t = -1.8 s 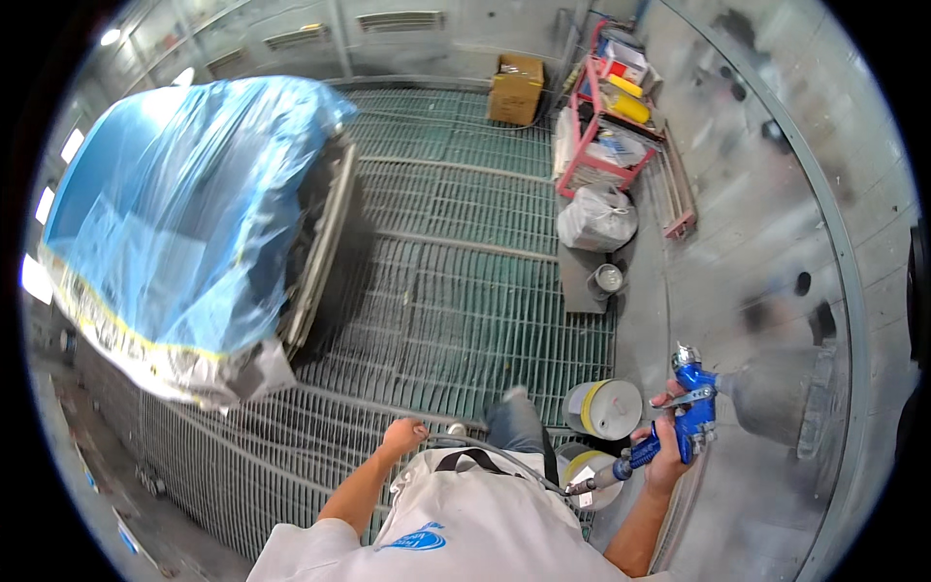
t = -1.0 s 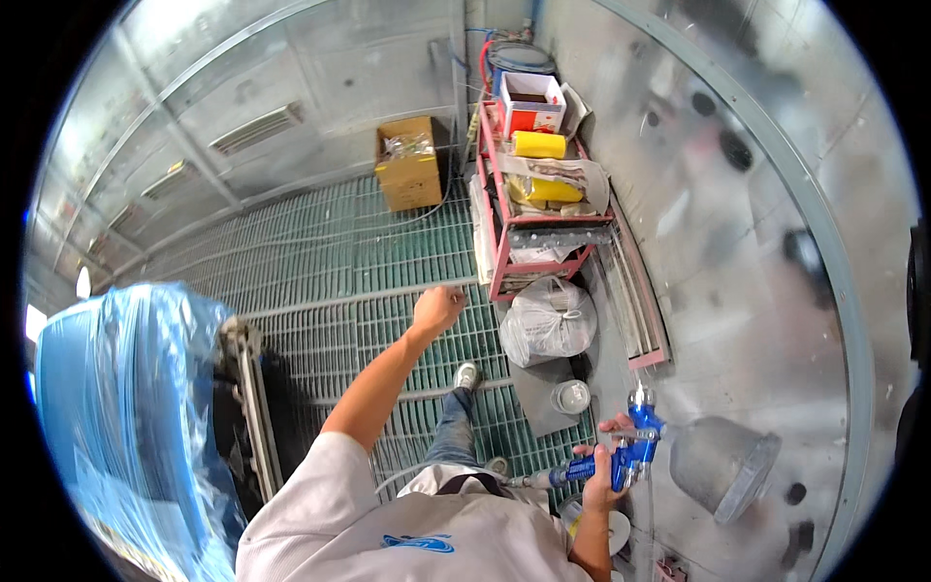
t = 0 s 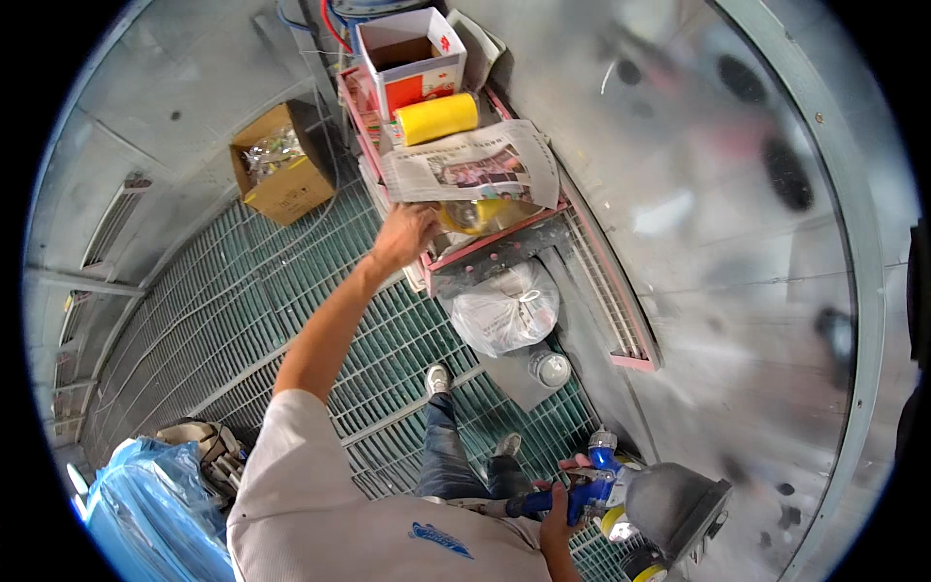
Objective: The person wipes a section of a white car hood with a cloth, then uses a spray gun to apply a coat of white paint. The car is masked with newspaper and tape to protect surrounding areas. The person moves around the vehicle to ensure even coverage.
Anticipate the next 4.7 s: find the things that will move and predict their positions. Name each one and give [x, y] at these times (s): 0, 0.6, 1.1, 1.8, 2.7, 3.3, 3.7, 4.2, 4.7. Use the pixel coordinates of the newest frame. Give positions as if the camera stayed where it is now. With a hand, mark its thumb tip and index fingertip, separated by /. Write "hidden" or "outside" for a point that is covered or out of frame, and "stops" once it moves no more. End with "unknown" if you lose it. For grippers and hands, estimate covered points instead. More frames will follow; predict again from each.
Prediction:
blue spray gun with gray cup: [608, 487] [612, 489] [612, 484] [609, 529] outside outside outside outside outside
gray air hose: hidden [489, 541] hidden hidden outside outside outside outside outside
pale yellow wiping cloth: hidden [483, 177] [395, 212] outside outside outside outside outside outside
loose newspaper sheet: [473, 166] [497, 152] [497, 152] [497, 152] hidden hidden hidden hidden hidden
yellow masking film roll: [477, 214] [490, 209] [490, 197] [490, 197] hidden hidden hidden hidden hidden
left hand: [435, 230]/[434, 221] [447, 146]/[439, 149] [321, 208]/[342, 202] outside outside outside outside outside outside
right hand: [559, 482]/[582, 464] [574, 495]/[596, 472] [572, 494]/[594, 468] [581, 549]/[590, 521] outside outside outside outside outside

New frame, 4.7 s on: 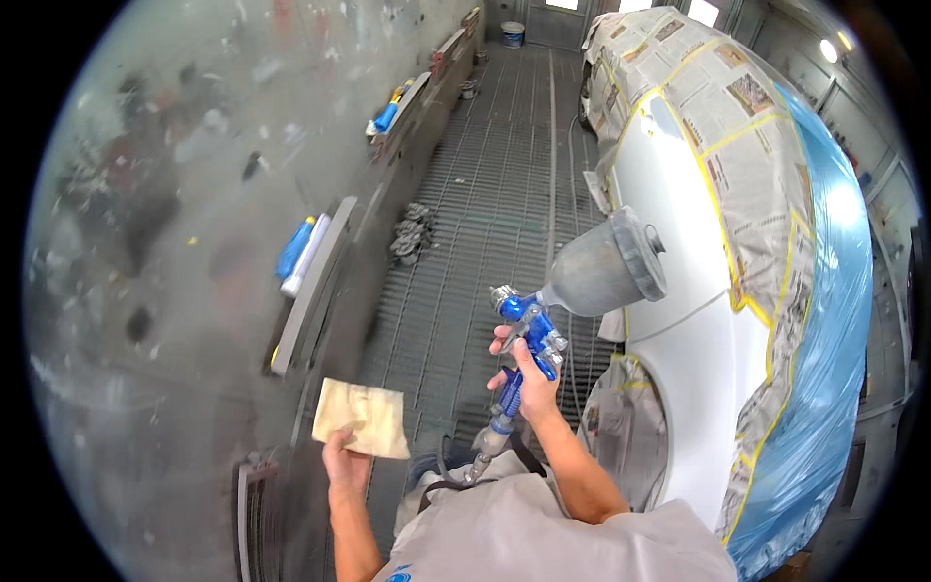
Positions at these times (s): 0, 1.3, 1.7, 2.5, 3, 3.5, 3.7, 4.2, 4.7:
blue spray gun with gray cup: [537, 326] [623, 101] [641, 124] [596, 174] hidden hidden hidden hidden hidden
gray air hose: [444, 466] hidden [588, 104] [665, 240] hidden hidden hidden hidden hidden
pale yellow wiping cloth: [362, 418] [596, 80] [641, 88] [691, 198] [705, 314] [677, 172] [664, 128] [651, 110] [685, 217]
left hand: [348, 432]/[350, 407] [594, 76]/[597, 80] [642, 92]/[643, 85] [678, 201]/[692, 209] [686, 307]/[701, 321] [677, 187]/[690, 177] [679, 141]/[673, 125] [669, 112]/[658, 104] [680, 225]/[694, 224]
right hand: [520, 340]/[508, 327] [609, 97]/[608, 99] [627, 116]/[629, 126] [589, 161]/[596, 176] unknown

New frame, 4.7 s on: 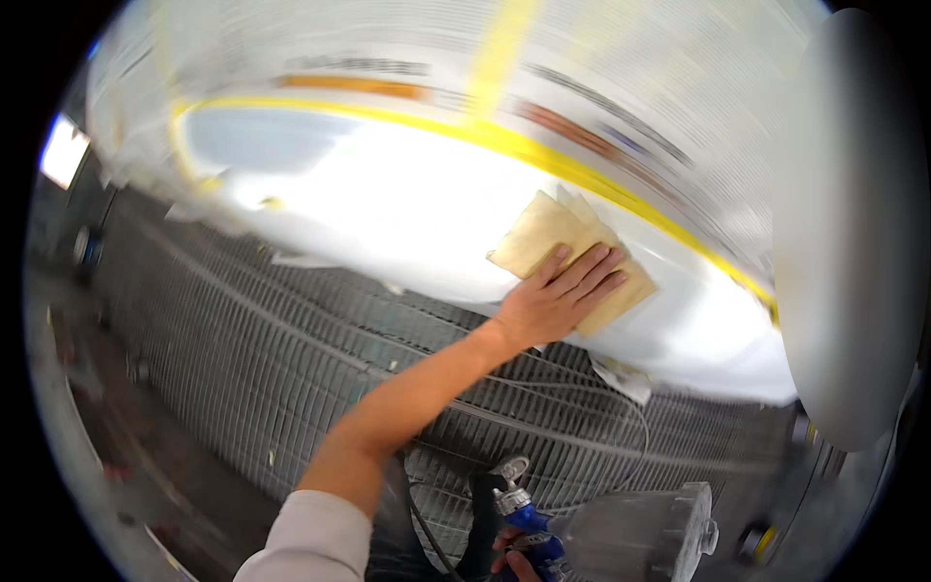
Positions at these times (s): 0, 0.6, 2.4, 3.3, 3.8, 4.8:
gray air hose: hidden hidden [601, 403] [567, 388] [611, 401] [503, 378]
pale yellow wiping cloth: [573, 260] [685, 334] [676, 341] [344, 239] [637, 332] [321, 262]
left hand: [589, 294]/[619, 266] [654, 347]/[690, 354] [657, 346]/[683, 348] [366, 234]/[356, 220] [621, 342]/[640, 341] [326, 274]/[312, 259]

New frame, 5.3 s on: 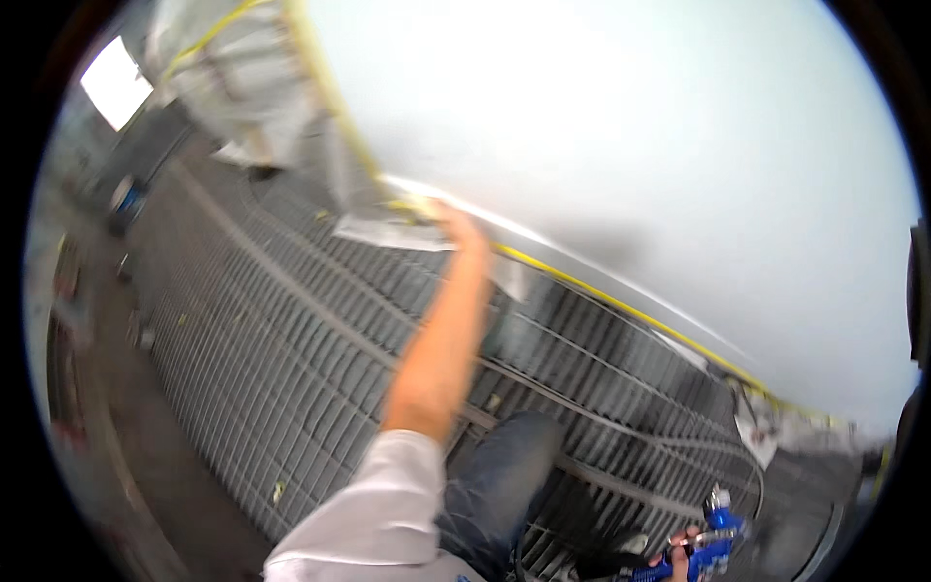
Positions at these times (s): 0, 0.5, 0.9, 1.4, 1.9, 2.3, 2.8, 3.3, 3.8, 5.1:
blue spray gun with gray cup: [717, 541] outside [730, 581] outside hidden hidden hidden hidden hidden hidden
gray air hose: [655, 439] [799, 469] [826, 484] [853, 477] hidden hidden hidden hidden hidden hidden
pale yellow wiping cloth: [413, 208] [761, 335] [779, 390] hidden hidden hidden hidden [884, 426] hidden [888, 427]
left hand: [431, 199]/[441, 203] [741, 357]/[768, 343] [752, 389]/[758, 384] unknown
right hand: [678, 541]/[687, 524] [672, 580]/[687, 566] [728, 576]/[726, 565] outside unknown

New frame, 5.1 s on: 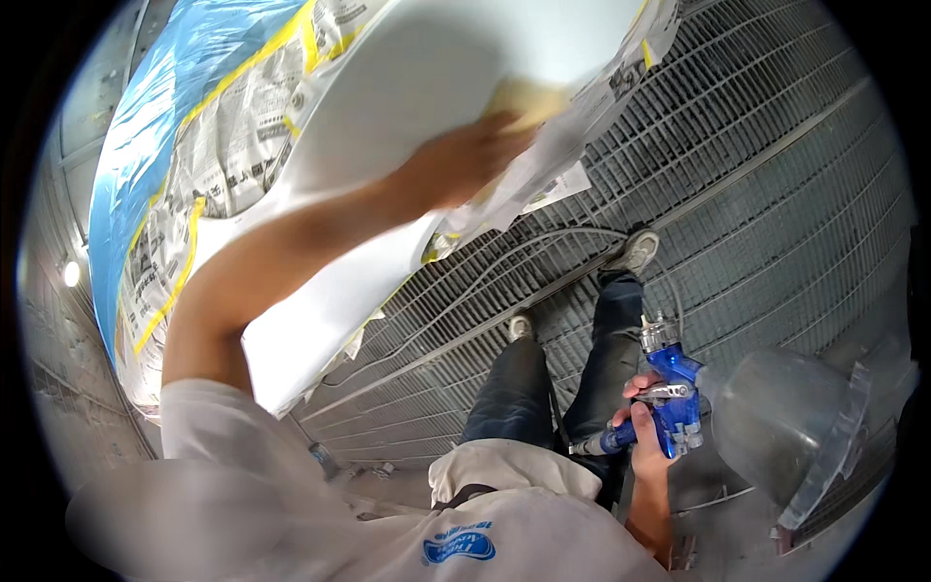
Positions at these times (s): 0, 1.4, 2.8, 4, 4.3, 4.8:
blue spray gun with gray cup: [676, 396] outside outside outside outside [346, 579]
gray air hose: [553, 236] [583, 489] outside outside outside [308, 515]
pale yellow wiping cloth: [521, 116] [542, 499] outside [652, 581] stops
left hand: [479, 165]/[504, 153] [553, 558]/[566, 540] outside [635, 581]/[635, 576] outside [376, 550]/[383, 548]
right hand: [637, 405]/[647, 378] outside outside outside outside [332, 581]/[323, 571]

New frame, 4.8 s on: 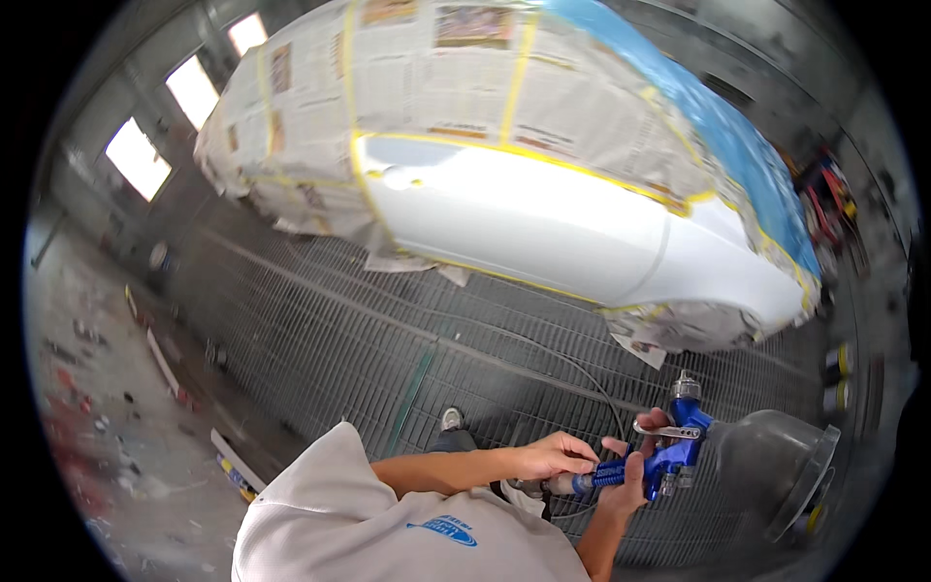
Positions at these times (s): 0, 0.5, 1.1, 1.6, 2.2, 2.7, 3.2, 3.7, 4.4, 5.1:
blue spray gun with gray cup: [681, 444] [504, 274] [522, 83] [460, 152] [391, 156] [394, 212] [355, 154] [354, 150] [501, 192] [682, 280]
gray air hose: [560, 359] [405, 287] [480, 374] [364, 316] [336, 327] [345, 328] [358, 363] [350, 346] [392, 414] [491, 404]
left hand: [588, 467]/[600, 467] [453, 367]/[476, 359] [427, 364]/[422, 365] [337, 294]/[326, 300] [311, 304]/[302, 308] [343, 300]/[348, 295] [344, 363]/[355, 356] [351, 328]/[349, 315] [349, 370]/[352, 366] [420, 369]/[409, 364]
right hand: [639, 453]/[671, 418] [441, 276]/[457, 254] [509, 96]/[522, 92] [444, 161]/[457, 161] [379, 165]/[388, 166] [377, 216]/[392, 224] [343, 162]/[351, 167] [343, 158]/[348, 170] [483, 201]/[482, 212] [666, 284]/[660, 292]

